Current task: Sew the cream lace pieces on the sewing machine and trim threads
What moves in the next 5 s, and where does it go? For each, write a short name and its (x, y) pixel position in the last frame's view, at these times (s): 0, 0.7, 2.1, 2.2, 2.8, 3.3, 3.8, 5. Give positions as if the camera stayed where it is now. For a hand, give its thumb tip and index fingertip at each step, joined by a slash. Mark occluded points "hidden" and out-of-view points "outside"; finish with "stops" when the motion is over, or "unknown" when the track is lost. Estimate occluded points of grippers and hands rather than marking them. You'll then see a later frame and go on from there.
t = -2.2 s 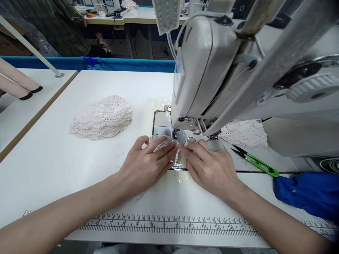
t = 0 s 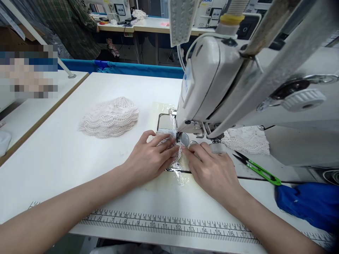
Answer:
cream lace piece: (176, 152) (174, 145) (173, 143) (173, 140) (170, 135) (170, 136) (170, 134) (170, 130)
left hand: (175, 154)/(181, 148) (170, 168)/(171, 160) (173, 159)/(180, 154) (172, 159)/(180, 153) (172, 151)/(180, 146) (175, 162)/(180, 154) (174, 157)/(180, 150) (175, 152)/(180, 145)
right hand: (195, 155)/(185, 149) (190, 154)/(180, 152) (186, 155)/(183, 156) (188, 155)/(184, 156) (188, 151)/(182, 149) (185, 156)/(182, 153) (185, 154)/(182, 149) (184, 150)/(184, 141)

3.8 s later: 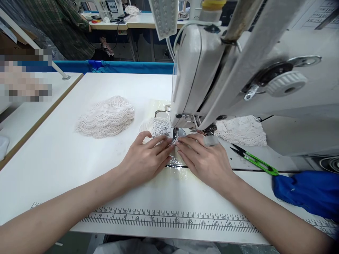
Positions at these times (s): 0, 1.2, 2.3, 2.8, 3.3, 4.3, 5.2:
cream lace piece: (166, 130) (166, 126) (169, 155) (177, 148) (179, 145) (182, 139) (181, 138)
left hand: (171, 153)/(177, 146) (172, 147)/(176, 141) (163, 145)/(174, 142) (162, 149)/(178, 148) (169, 155)/(180, 149) (167, 155)/(176, 149) (165, 150)/(175, 145)
right hand: (181, 149)/(179, 144) (180, 146)/(180, 136) (177, 158)/(173, 153) (182, 146)/(183, 143) (187, 144)/(178, 134) (184, 157)/(179, 155) (183, 154)/(178, 149)

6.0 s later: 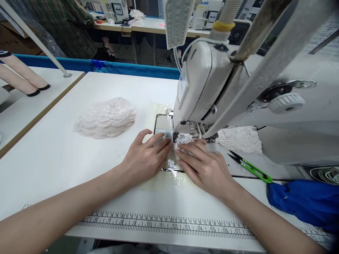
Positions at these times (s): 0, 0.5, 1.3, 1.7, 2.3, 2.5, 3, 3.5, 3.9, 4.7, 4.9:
cream lace piece: (182, 140) (182, 139) (183, 138) (177, 169) (119, 189) (115, 198) (87, 194) (78, 116) (78, 114) (77, 145) (90, 172)
left hand: (166, 151)/(174, 145) (166, 149)/(174, 141) (168, 149)/(173, 138) (169, 158)/(165, 166) (133, 177)/(132, 174) outside/(107, 249) (78, 179)/(79, 171) (63, 92)/(77, 97) (55, 93)/(70, 96) (60, 124)/(77, 127) (95, 162)/(109, 145)
right hand: (181, 159)/(177, 152) (180, 156)/(177, 148) (183, 153)/(180, 142) (186, 166)/(184, 159) (143, 178)/(153, 194) (135, 180)/(115, 181) (118, 164)/(114, 165) (93, 124)/(99, 96) (96, 122)/(103, 90) (100, 130)/(102, 123) (105, 147)/(105, 137)

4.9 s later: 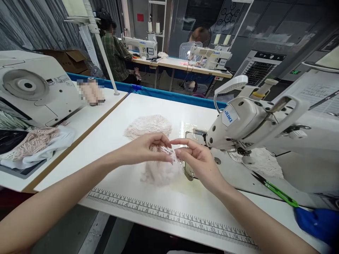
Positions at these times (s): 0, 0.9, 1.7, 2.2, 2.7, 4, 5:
cream lace piece: (162, 165) (174, 172) (173, 172) (172, 172) (163, 168) (163, 129) (156, 127)
left hand: (171, 157)/(171, 148) (189, 162)/(194, 157) (191, 159)/(187, 160) (190, 156)/(185, 161) (171, 165)/(167, 162) (167, 129)/(168, 127) (223, 182)/(221, 182)
right hand: (177, 149)/(170, 142) (195, 163)/(189, 149) (194, 161)/(186, 146) (194, 160)/(184, 145) (185, 157)/(180, 160) (210, 176)/(202, 179) (246, 159)/(241, 162)

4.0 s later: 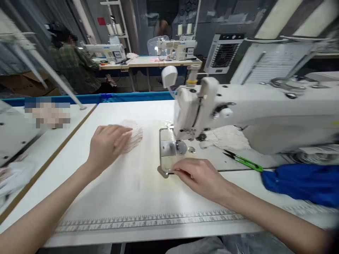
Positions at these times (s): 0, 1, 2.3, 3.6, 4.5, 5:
cream lace piece: (130, 134) (119, 134) stops
cream lace piece: (225, 137) (225, 135) (184, 181) (180, 173) (183, 184) (185, 174)
left hand: (127, 135)/(130, 132) (189, 171)/(189, 171) (177, 169)/(172, 173) (174, 166)/(170, 172) (174, 171)/(174, 169) (180, 177)/(181, 170)
right hand: (177, 169)/(172, 174) (212, 142)/(211, 144) (182, 173)/(184, 170) (188, 167)/(181, 167) (182, 165)/(179, 168) (181, 158)/(176, 156)

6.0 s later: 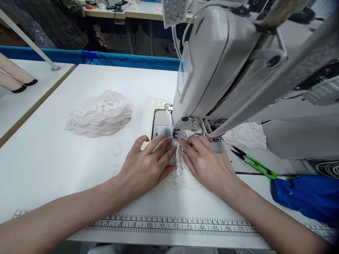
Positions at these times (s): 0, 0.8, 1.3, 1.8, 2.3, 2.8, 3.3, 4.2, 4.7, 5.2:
cream lace piece: (178, 164) (178, 162) (178, 157) (179, 150) (182, 147) (178, 153) (176, 151) (179, 142) (176, 140) (178, 140)
left hand: (174, 161)/(176, 147) (174, 159)/(176, 146) (174, 158)/(176, 143) (165, 162)/(162, 166) (176, 154)/(163, 161) (169, 167)/(178, 162) (169, 167)/(177, 161) (168, 149)/(177, 145) (173, 142)/(174, 146) (169, 144)/(175, 140)
right hand: (184, 151)/(180, 138) (184, 151)/(180, 138) (188, 147)/(184, 137) (193, 159)/(193, 167) (193, 148)/(190, 154) (192, 160)/(185, 164) (193, 160)/(185, 164) (187, 146)/(179, 143) (182, 143)/(179, 140) (185, 140)/(179, 139)

